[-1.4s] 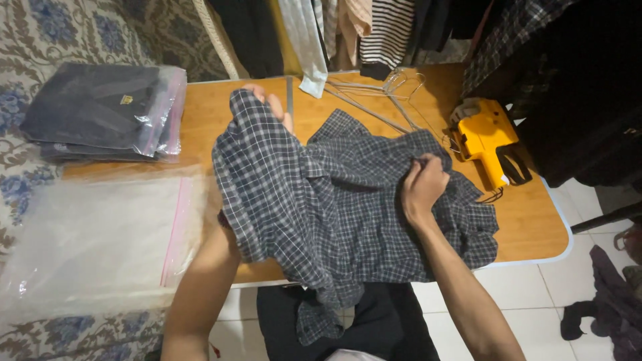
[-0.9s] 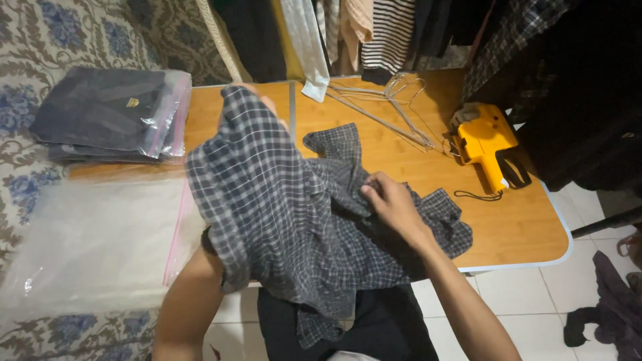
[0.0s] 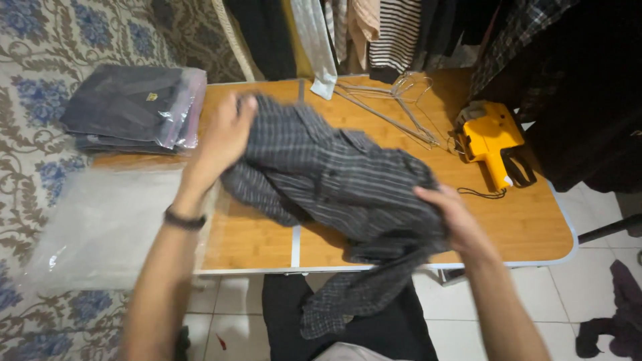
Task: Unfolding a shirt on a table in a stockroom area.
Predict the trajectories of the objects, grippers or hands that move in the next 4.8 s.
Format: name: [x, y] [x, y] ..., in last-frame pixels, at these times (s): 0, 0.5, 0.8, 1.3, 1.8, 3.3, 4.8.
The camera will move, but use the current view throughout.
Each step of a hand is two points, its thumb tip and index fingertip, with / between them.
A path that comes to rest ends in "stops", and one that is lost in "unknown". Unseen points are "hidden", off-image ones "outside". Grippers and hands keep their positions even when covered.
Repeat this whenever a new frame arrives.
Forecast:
dark plaid button-up shirt: [341, 191] [364, 288] [360, 274] [352, 246] [358, 235] [351, 233] [349, 231]
right hand: [418, 190]/[407, 187] outside/[538, 325] unknown

